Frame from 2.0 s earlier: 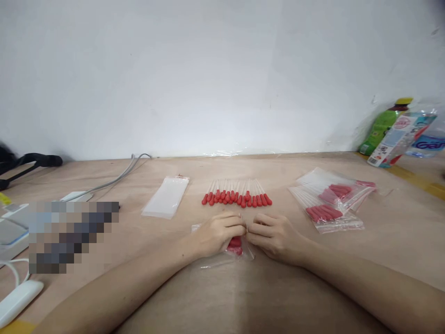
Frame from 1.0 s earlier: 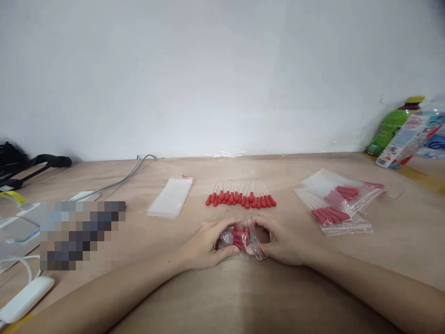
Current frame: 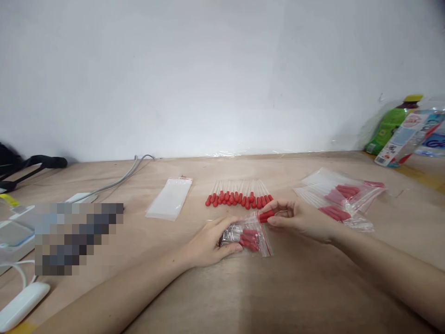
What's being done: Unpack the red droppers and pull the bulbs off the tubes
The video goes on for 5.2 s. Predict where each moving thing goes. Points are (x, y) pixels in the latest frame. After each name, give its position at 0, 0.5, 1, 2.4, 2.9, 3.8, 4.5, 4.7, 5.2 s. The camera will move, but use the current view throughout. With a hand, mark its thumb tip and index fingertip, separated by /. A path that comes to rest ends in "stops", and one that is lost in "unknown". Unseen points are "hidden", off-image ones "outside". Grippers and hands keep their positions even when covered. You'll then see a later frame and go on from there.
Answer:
bunch of red-bulb droppers: (261, 218) (282, 165) (246, 191) (248, 194) stops
bunch of red-bulb droppers: (245, 240) (245, 240) (245, 240) (246, 235) (254, 226) (292, 174) (263, 193) (264, 186) (262, 194)
right hand: (268, 221)/(263, 215) (291, 169)/(286, 159) (252, 194)/(239, 195) (257, 246)/(254, 235) (261, 233)/(254, 227) (299, 169)/(300, 165) (264, 197)/(257, 189) (265, 189)/(262, 184) (256, 196)/(253, 186)

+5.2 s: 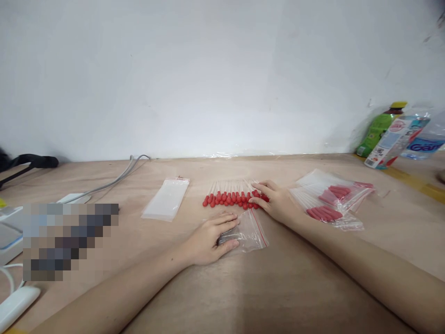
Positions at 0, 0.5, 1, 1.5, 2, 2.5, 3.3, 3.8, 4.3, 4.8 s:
clear zip bag: (236, 233) (236, 233) (237, 236) (236, 234) (218, 242) (172, 196) (167, 198) (165, 201) stops
clear zip bag: (323, 210) (323, 210) (323, 210) (323, 210) (319, 211) (310, 236) (233, 262) (227, 246) stops
left hand: (237, 244)/(244, 222) (237, 247)/(239, 218) (235, 249)/(238, 216) (231, 233)/(236, 222) (220, 228)/(220, 230) (167, 192)/(166, 186) (184, 191)/(178, 184) (241, 247)/(249, 226) (243, 245)/(247, 222) (244, 243)/(247, 218)
right hand: (253, 197)/(250, 186) (265, 237)/(258, 236) (259, 207)/(256, 199) (275, 197)/(275, 195) (299, 215)/(304, 206) (293, 221)/(302, 227) (263, 268)/(237, 269) (261, 230)/(263, 232) (263, 247)/(249, 242) (247, 231)/(250, 235)

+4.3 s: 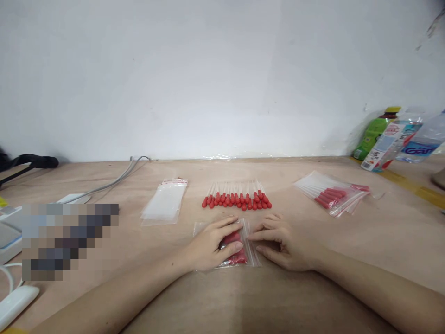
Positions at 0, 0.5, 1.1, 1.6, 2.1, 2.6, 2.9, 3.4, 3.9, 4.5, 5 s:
clear zip bag: (225, 244) (226, 244) (224, 241) (223, 241) (223, 239) (232, 237) (234, 237) (231, 236) (231, 238) stops
bunch of red-bulb droppers: hidden hidden hidden hidden hidden hidden hidden (241, 229) (245, 234) (259, 234) (290, 192)
left hand: (241, 246)/(245, 223) (242, 244)/(245, 219) (235, 236)/(248, 229) (240, 239)/(241, 239) (230, 232)/(237, 230) (234, 259)/(238, 220) (235, 255)/(240, 218) (237, 256)/(241, 220) (237, 255)/(242, 223) stops
right hand: (261, 247)/(248, 242) (245, 232)/(249, 236) (252, 237)/(245, 241) (253, 233)/(248, 241) (256, 233)/(252, 237) (256, 233)/(248, 237) (250, 238)/(246, 230) (247, 241)/(241, 225) (246, 240)/(245, 238) (255, 253)/(251, 240) (292, 192)/(289, 188)

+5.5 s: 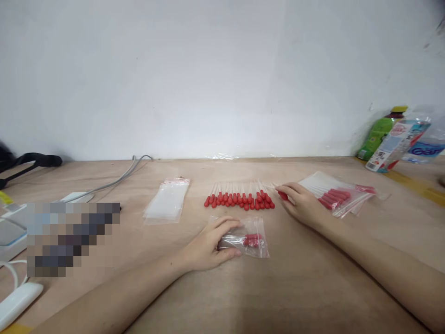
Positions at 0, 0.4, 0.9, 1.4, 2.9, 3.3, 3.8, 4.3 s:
clear zip bag: (236, 238) (237, 238) (236, 236) (236, 236) (235, 254) (230, 247) (213, 218) (168, 200)
clear zip bag: (332, 194) (332, 194) (332, 194) (332, 194) (331, 192) (329, 195) (329, 191) (259, 223)
bunch of red-bulb droppers: (281, 193) (273, 198) stops
bunch of red-bulb droppers: (248, 239) (248, 239) (248, 239) (258, 229) (283, 201) stops
left hand: (240, 255)/(245, 225) (240, 255)/(245, 225) (239, 253)/(241, 219) (240, 256)/(242, 220) (243, 245)/(248, 228) (233, 233)/(227, 214) (218, 201)/(212, 193) (173, 190)/(164, 177)
right hand: (285, 198)/(274, 190) (291, 201)/(277, 190) (263, 237)/(259, 234) (259, 238)/(256, 233) (304, 190)/(305, 187) (315, 195)/(321, 197) (323, 182)/(328, 186) (273, 215)/(276, 220)

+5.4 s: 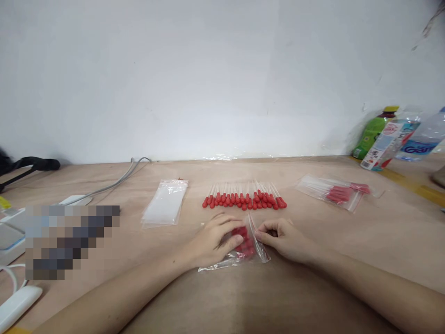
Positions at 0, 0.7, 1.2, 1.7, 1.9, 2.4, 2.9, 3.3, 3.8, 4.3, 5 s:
clear zip bag: (231, 243) (224, 248) (222, 247) (223, 245) (221, 239) (230, 236) (230, 233) (229, 232) (227, 230) (227, 233) (225, 235)
bunch of red-bulb droppers: hidden hidden hidden hidden hidden hidden (237, 224) (240, 222) (270, 179) (212, 198) (209, 199)
left hand: (240, 240)/(249, 225) (243, 238)/(247, 240) (240, 235)/(239, 240) (240, 236)/(237, 239) (231, 222)/(238, 221) (241, 252)/(243, 217) (241, 251)/(241, 214) (239, 251)/(237, 212) (237, 248)/(235, 213) (217, 221)/(215, 212) (217, 206)/(215, 190)
right hand: (253, 234)/(257, 245) (249, 238)/(255, 251) (254, 243)/(248, 247) unknown

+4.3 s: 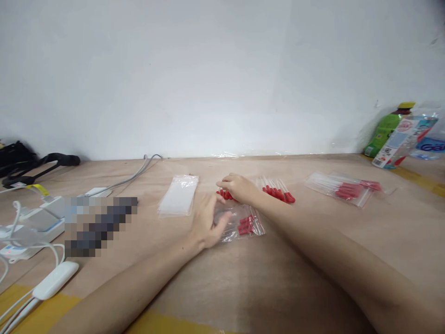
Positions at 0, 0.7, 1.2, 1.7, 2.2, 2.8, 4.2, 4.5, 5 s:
bunch of red-bulb droppers: (241, 226) (241, 226) (241, 226) (241, 226) (241, 226) (246, 227) (257, 226) (267, 223) (292, 186)
left hand: (228, 212)/(226, 203) (227, 199)/(224, 185) (223, 187)/(222, 184) (220, 194)/(217, 189) (244, 239)/(249, 210) (246, 238)/(249, 206) (247, 246)/(255, 213) (246, 246)/(254, 214) (246, 262)/(259, 234)
right hand: (225, 188)/(218, 188) (269, 209)/(264, 208) (267, 214)/(264, 217) (267, 215)/(262, 217) (254, 222)/(251, 223) (254, 235)/(255, 224) (262, 241)/(254, 226) (269, 232)/(263, 222) (295, 184)/(292, 182)

